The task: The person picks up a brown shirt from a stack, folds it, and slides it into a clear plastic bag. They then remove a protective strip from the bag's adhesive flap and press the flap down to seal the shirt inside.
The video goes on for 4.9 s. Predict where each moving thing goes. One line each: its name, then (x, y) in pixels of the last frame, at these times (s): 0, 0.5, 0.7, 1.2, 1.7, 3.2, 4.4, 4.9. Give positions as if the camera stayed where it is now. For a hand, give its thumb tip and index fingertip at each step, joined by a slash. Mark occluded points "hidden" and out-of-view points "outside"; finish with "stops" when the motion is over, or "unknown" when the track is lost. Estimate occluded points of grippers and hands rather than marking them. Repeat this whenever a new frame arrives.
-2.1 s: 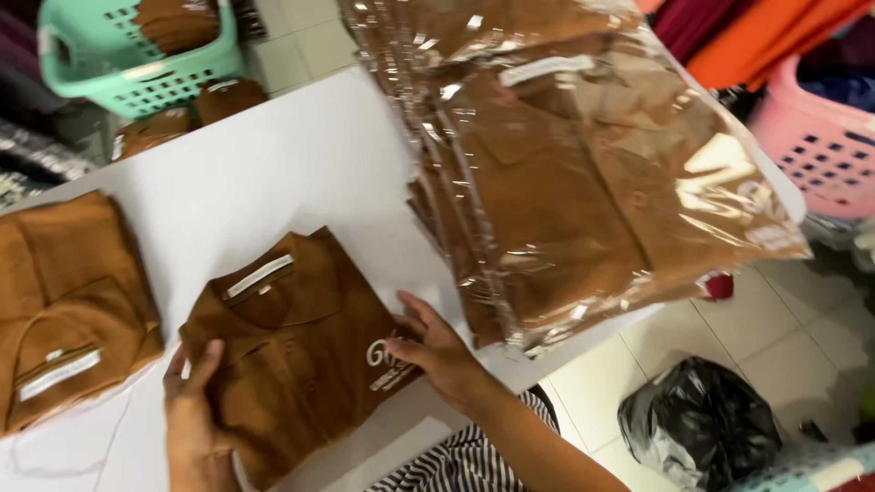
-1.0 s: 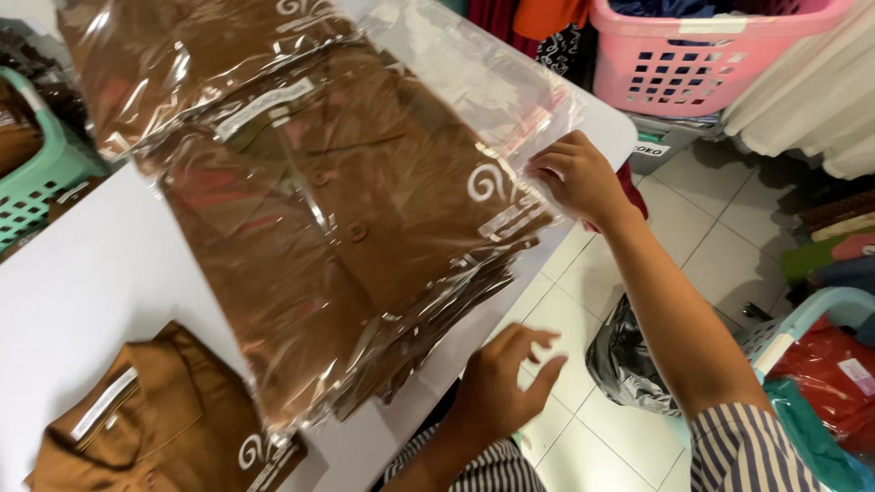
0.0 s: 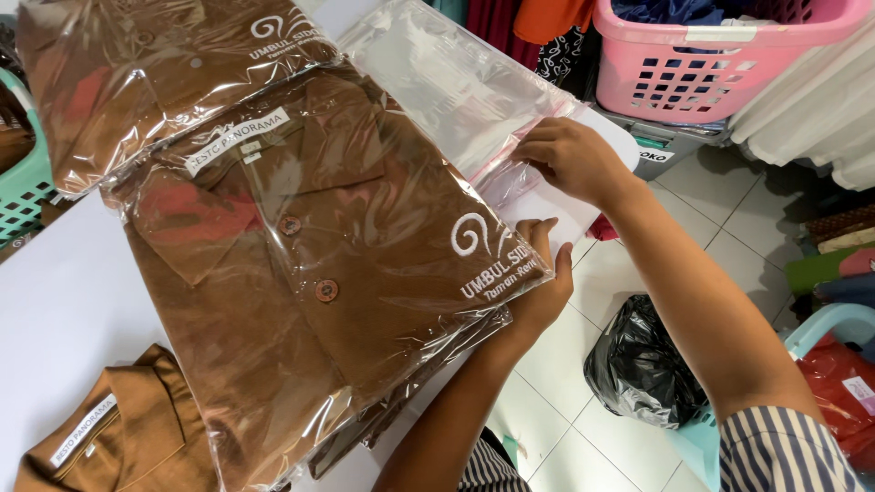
clear plastic bag: (458, 93) (465, 100) (465, 99) (467, 109) (475, 110) outside outside outside
left hand: (567, 245)/(552, 219) (598, 211)/(589, 183) (592, 220)/(571, 192) (577, 232)/(567, 212) (579, 218)/(542, 188) outside outside outside
right hand: (518, 161)/(517, 161) (545, 200)/(542, 201) (531, 169)/(518, 161) (557, 139)/(545, 142) (651, 118)/(628, 116) outside outside outside

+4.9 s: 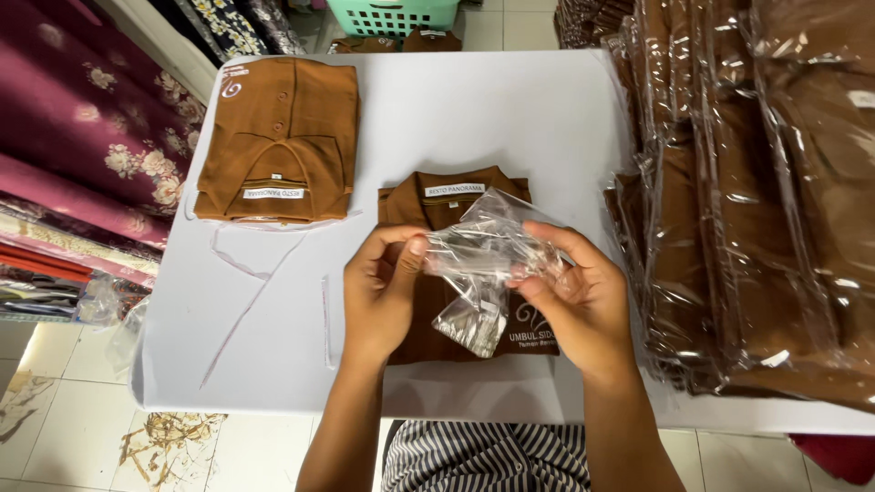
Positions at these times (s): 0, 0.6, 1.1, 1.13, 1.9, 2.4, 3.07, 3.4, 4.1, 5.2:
clear plastic bag: (485, 271) (458, 222) (511, 224) (509, 224) (506, 192) (499, 189) (485, 205) (490, 207) (503, 217) (469, 228)
left hand: (416, 240)/(423, 232) (480, 310)/(498, 293) (465, 240)/(448, 222) (459, 238)/(449, 224) (445, 260)/(454, 248) (471, 261)/(449, 227) (475, 300)/(468, 279) (492, 285)/(483, 265) (507, 307)/(517, 297) (525, 226)/(429, 175)
right hand: (521, 278)/(532, 227) (517, 212)/(519, 197) (524, 240)/(495, 220) (525, 242)/(494, 221) (558, 232)/(551, 218) (536, 233)/(517, 203) (527, 252)/(503, 228) (523, 251)/(490, 235) (544, 270)/(533, 262) (512, 314)/(490, 322)

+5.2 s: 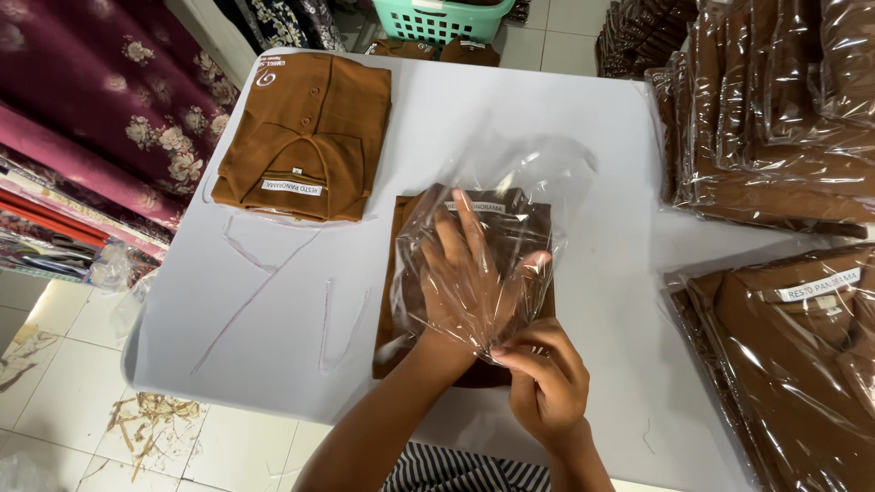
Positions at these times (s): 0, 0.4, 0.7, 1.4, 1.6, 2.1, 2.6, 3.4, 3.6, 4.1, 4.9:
clear plastic bag: (489, 249) (507, 220) (493, 223) (496, 218) (488, 218) (498, 213) (520, 226) (521, 222) (523, 216) (505, 221) (505, 251)
left hand: (547, 254)/(455, 190) (548, 236)/(483, 167) (542, 246)/(530, 195) (530, 193)/(514, 150) (544, 196)/(532, 131) (588, 235)/(525, 107) (582, 191)/(541, 166) (569, 174)/(578, 130) (547, 155)/(561, 98) (577, 180)/(456, 81) (539, 397)/(551, 310)
right hand: (523, 345)/(499, 351) (529, 363)/(530, 348) (545, 322)/(573, 283) (543, 324)/(543, 309) (539, 329)/(533, 313) (532, 335)/(528, 318) (532, 341)/(526, 323) (522, 342)/(517, 332) (524, 341)/(519, 338) (542, 338)/(539, 328) (605, 208)/(599, 216)

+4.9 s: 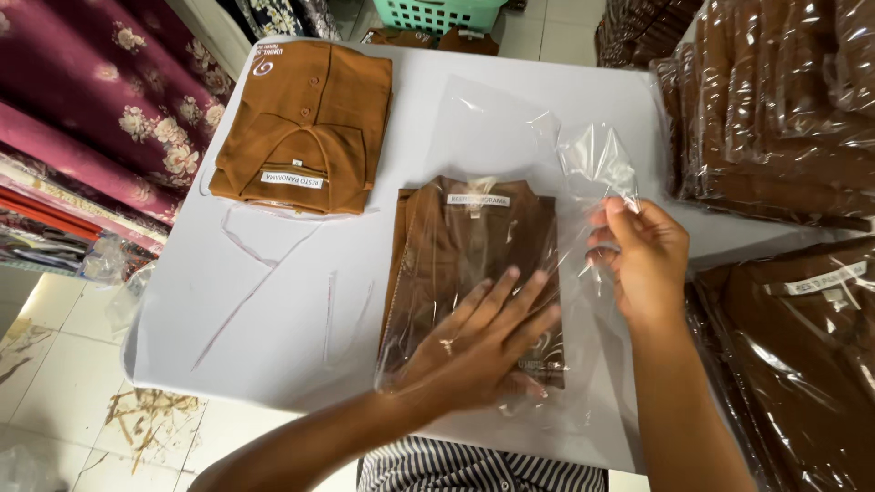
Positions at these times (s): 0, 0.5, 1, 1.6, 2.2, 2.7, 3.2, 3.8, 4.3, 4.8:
clear plastic bag: (509, 246) (541, 221) (522, 225) (591, 218) (612, 271) (309, 191) (277, 250) (274, 276) (257, 285) (257, 285)
left hand: (544, 395)/(556, 307) (491, 385)/(492, 346) (495, 392)/(499, 338) (416, 284)/(378, 255) (609, 272)/(610, 260) (310, 260)/(276, 243) (282, 308)/(279, 297) (218, 343)/(245, 297) (244, 377)/(250, 323) (430, 263)/(382, 239)
right hand: (611, 203)/(604, 210) (654, 156)/(647, 160) (598, 279)/(642, 218) (703, 274)/(723, 239) (642, 211)/(628, 149) (540, 284)/(568, 260) (516, 291)/(540, 269) (534, 291)/(547, 263) (537, 291)/(538, 267) (534, 285)/(544, 244)

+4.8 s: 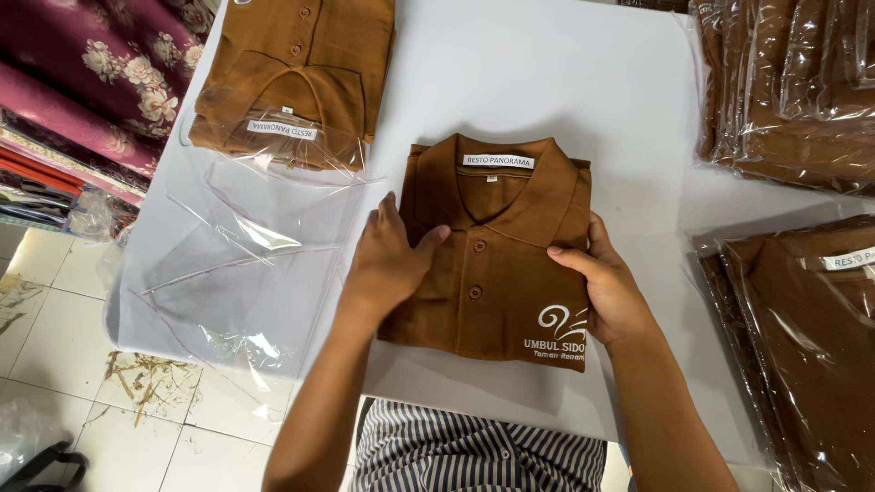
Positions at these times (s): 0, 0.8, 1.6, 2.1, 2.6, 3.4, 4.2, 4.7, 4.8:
folded brown polo shirt: (487, 253) (507, 249) (506, 259) (524, 256) (512, 281) (507, 308) (579, 309) (609, 297) (626, 297)
clear plastic bag: (253, 246) (253, 246) (253, 246) (253, 246) (253, 246) (253, 246) (253, 246) (287, 233) (339, 191)
left hand: (437, 227)/(385, 199) (415, 173)/(452, 167) (435, 186)/(505, 168) (455, 207)/(491, 191) (506, 204)/(491, 199) (451, 197)/(465, 181) (307, 350)/(313, 321) (290, 304)/(290, 302) (287, 271)/(286, 276)
right hand: (552, 254)/(563, 210) (560, 245)/(602, 173) (478, 233)/(486, 193) (507, 245)/(529, 263) (522, 265)/(512, 253) (522, 361)/(523, 339) (612, 360)/(608, 307) (633, 345)/(636, 294) (644, 346)/(659, 287)

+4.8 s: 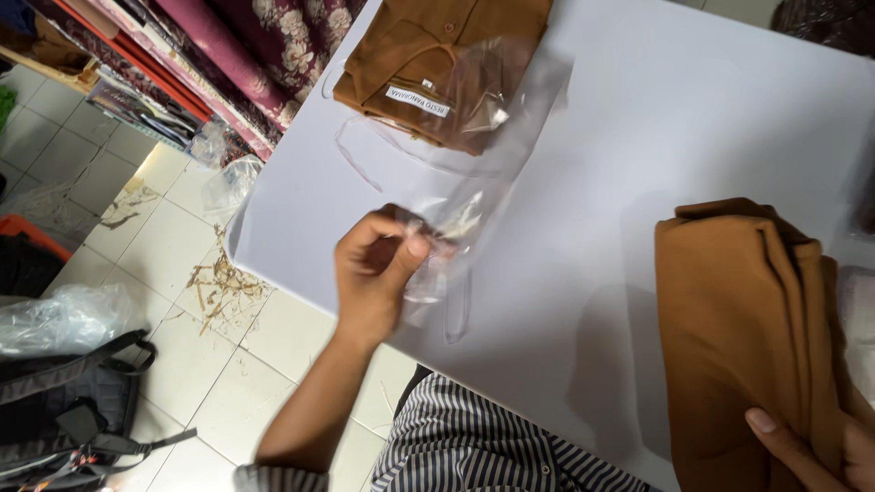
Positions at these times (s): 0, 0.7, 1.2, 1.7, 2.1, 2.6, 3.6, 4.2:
folded brown polo shirt: (749, 358) (790, 399) (812, 404) (837, 428) (835, 434) (825, 432) (818, 423) (866, 481)
clear plastic bag: (472, 178) (582, 224) (609, 219) (615, 196) (619, 187) (615, 186) (630, 241) (705, 227)
left hand: (423, 242)/(417, 247) (520, 279)/(463, 239) (529, 281)/(538, 288) (561, 255)/(573, 259) (565, 279)/(562, 283) (618, 281)/(617, 270) (516, 239)/(515, 213) (613, 233)/(615, 233)
right hand: (754, 416)/(788, 358) (788, 444)/(847, 376) (809, 454)/(856, 387) (831, 482)/outside (830, 484)/outside (825, 481)/outside (815, 469)/(849, 418) outside

